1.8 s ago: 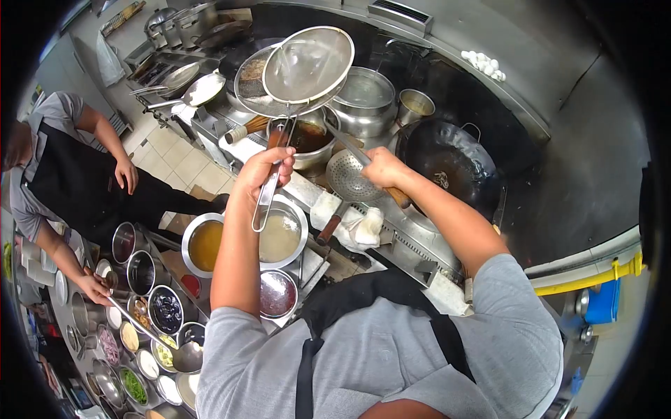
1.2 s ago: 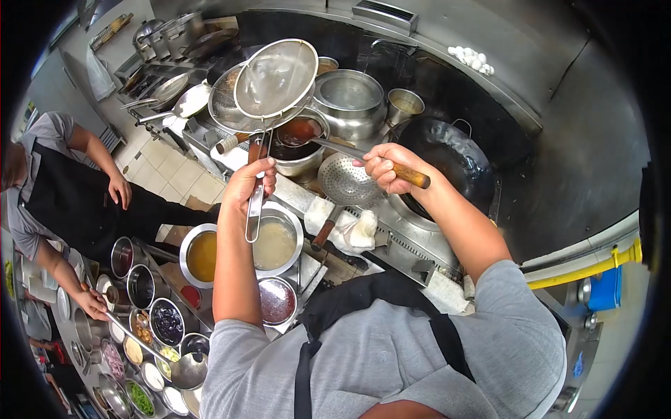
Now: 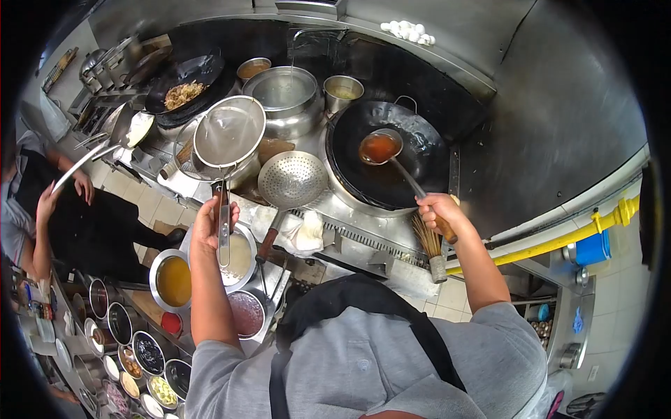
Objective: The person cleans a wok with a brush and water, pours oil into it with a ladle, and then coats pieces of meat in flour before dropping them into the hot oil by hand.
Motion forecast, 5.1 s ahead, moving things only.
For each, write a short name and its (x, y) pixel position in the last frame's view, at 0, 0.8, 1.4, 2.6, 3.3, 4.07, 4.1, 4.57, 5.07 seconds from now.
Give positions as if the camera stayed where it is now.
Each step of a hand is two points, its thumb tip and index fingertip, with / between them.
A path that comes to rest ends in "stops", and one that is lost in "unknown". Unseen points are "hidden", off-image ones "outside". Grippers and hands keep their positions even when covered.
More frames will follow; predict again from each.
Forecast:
stacked pair of wire mesh strainers: (228, 134) (210, 88) (204, 98) (225, 138) (217, 95) (201, 109) (201, 110) (203, 110) (227, 137)
steel ladle with wooden handle: (399, 168) (278, 138) (244, 162) (391, 165) (300, 139) (240, 163) (241, 163) (262, 155) (347, 158)
left hand: (214, 195)/(228, 197) (187, 176)/(201, 173) (184, 187)/(190, 187) (215, 196)/(225, 203) (202, 182)/(210, 180) (188, 195)/(190, 196) (189, 194)/(190, 196) (194, 187)/(196, 190) (219, 195)/(226, 204)
right hand: (420, 200)/(421, 200) (321, 178)/(316, 175) (267, 168)/(265, 173) (421, 196)/(416, 197) (339, 176)/(334, 172) (267, 168)/(268, 171) (269, 167)/(269, 172) (307, 165)/(299, 172) (401, 182)/(384, 184)

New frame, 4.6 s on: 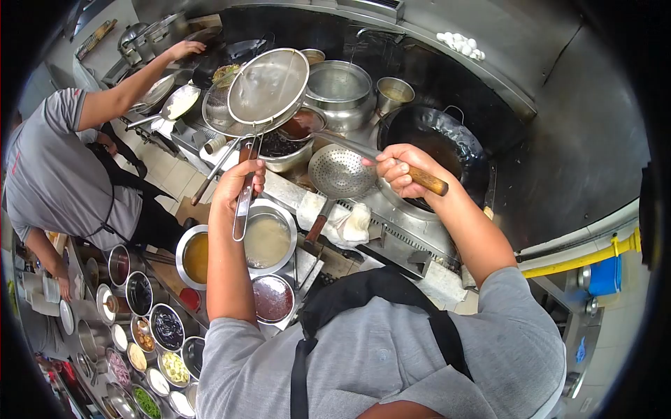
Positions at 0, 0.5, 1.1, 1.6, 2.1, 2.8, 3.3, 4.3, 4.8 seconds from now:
stacked pair of wire mesh strainers: (266, 89) (284, 120) (284, 121) (284, 121) (285, 104) (288, 70) (278, 79) (276, 108) (286, 117)
steel ladle with wooden handle: (338, 140) (414, 156) (486, 171) (469, 176) (396, 138) (306, 142) (318, 143) (387, 160) (459, 179)
left hand: (261, 161)/(261, 164) (279, 174)/(283, 184) (392, 294)/(394, 294) (318, 270)/(323, 270) (293, 160)/(289, 165) (257, 153)/(258, 158) (256, 157)/(257, 162) (269, 173)/(270, 180) (264, 174)/(281, 182)
right hand: (381, 156)/(372, 162) (460, 185)/(444, 185) (503, 220)/(501, 211) (488, 230)/(486, 220) (422, 181)/(426, 184) (327, 156)/(331, 160) (345, 151)/(344, 156) (428, 188)/(416, 188) (483, 210)/(476, 209)

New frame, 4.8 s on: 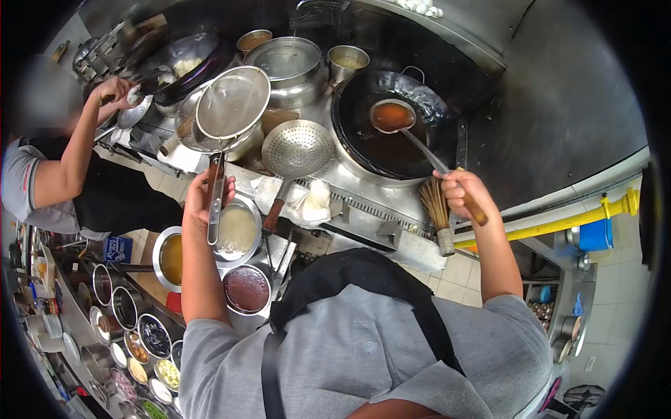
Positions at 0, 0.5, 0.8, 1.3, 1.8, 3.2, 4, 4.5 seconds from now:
stacked pair of wire mesh strainers: (231, 105) (230, 107) (227, 85) (214, 51) (210, 62) (230, 105) (230, 91) (213, 51)
steel ladle with wooden handle: (416, 142) (438, 130) (360, 122) (255, 119) (241, 132) (383, 129) (401, 121) (251, 116)
left hand: (208, 168)/(228, 173) (219, 167)/(229, 172) (211, 172)/(220, 169) (183, 159)/(191, 157) (184, 164)/(188, 164) (219, 176)/(226, 177) (214, 164)/(225, 169) (171, 146)/(184, 145)
right hand: (447, 174)/(439, 173) (456, 183)/(452, 177) (407, 156)/(393, 153) (279, 134)/(284, 134) (265, 136)/(265, 139) (429, 161)/(411, 160) (432, 165)/(422, 159) (281, 136)/(287, 134)

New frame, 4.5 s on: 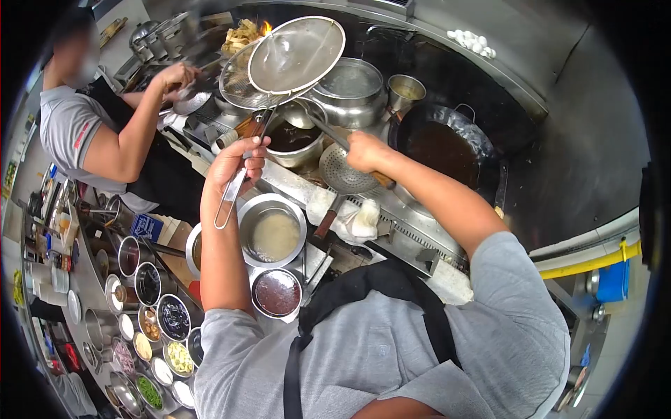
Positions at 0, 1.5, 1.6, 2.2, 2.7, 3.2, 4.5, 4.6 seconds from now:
stacked pair of wire mesh strainers: (294, 59) (293, 85) (297, 97) (307, 116) (309, 113) (289, 55) (298, 71) (299, 72)
steel ladle with wooden handle: (324, 128) (374, 144) (387, 147) (483, 184) (462, 171) (329, 127) (340, 142) (346, 140)
left hand: (256, 137)/(266, 140) (275, 153)/(277, 155) (278, 163)/(279, 166) (269, 173)/(284, 178) (281, 171)/(291, 175) (260, 152)/(277, 144) (274, 147)/(284, 149) (275, 148)/(284, 149)
right hand: (350, 152)/(355, 151) (417, 168)/(405, 170) (433, 177)/(418, 178) (488, 224)/(485, 224) (478, 221)/(474, 213) (355, 156)/(358, 155) (373, 156)/(368, 160) (382, 155)/(376, 160)

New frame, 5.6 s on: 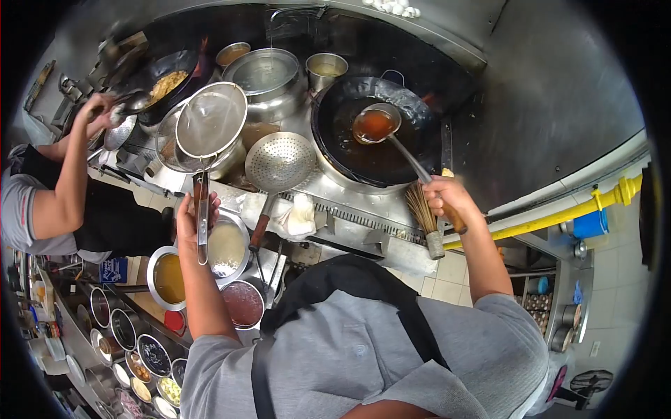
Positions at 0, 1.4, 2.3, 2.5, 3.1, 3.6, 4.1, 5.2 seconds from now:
stacked pair of wire mesh strainers: (210, 123) (200, 91) (187, 94) (187, 94) (211, 125) stops
steel ladle with wooden handle: (399, 148) (224, 148) (236, 150) (251, 148) (357, 143) (446, 124) (365, 126) (274, 183)
left hand: (188, 191)/(209, 189) (176, 183)/(183, 184) (173, 179)/(178, 180) (175, 178)/(181, 179) (197, 192)/(211, 195) (246, 218)/(256, 229) (244, 220)/(248, 224) (250, 338)/(261, 342)
right hand: (427, 186)/(426, 184) (232, 159)/(236, 155) (267, 155)/(263, 162) (289, 156)/(282, 164) (415, 176)/(395, 176) (463, 184)/(462, 168) (374, 207)/(378, 202) (301, 283)/(294, 274)

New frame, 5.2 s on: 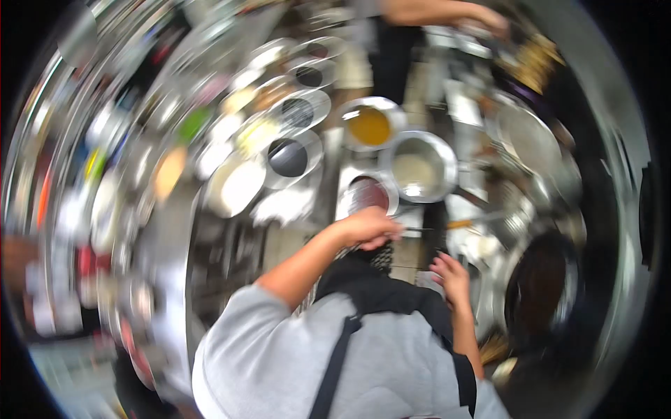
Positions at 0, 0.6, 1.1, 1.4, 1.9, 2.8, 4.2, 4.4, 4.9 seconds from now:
small steel bowl of floured meat: hidden (132, 324) (133, 306) (142, 306) (235, 310) (489, 300) stops
left hand: (401, 227)/(393, 240) (234, 308)/(241, 305) (144, 308)/(150, 306) (161, 312)/(163, 309) (237, 306)/(242, 302) (464, 293)/(457, 285) (517, 306)/(515, 307) (512, 300)/(513, 301) (526, 288)/(523, 293)
right hand: (438, 264)/(440, 255) (367, 303)/(370, 290) (302, 302)/(306, 286) (215, 306)/(212, 286) (246, 301)/(248, 282) (477, 307)/(492, 294) (520, 315)/(528, 304) (526, 319)/(527, 312) (529, 310)/(530, 307)

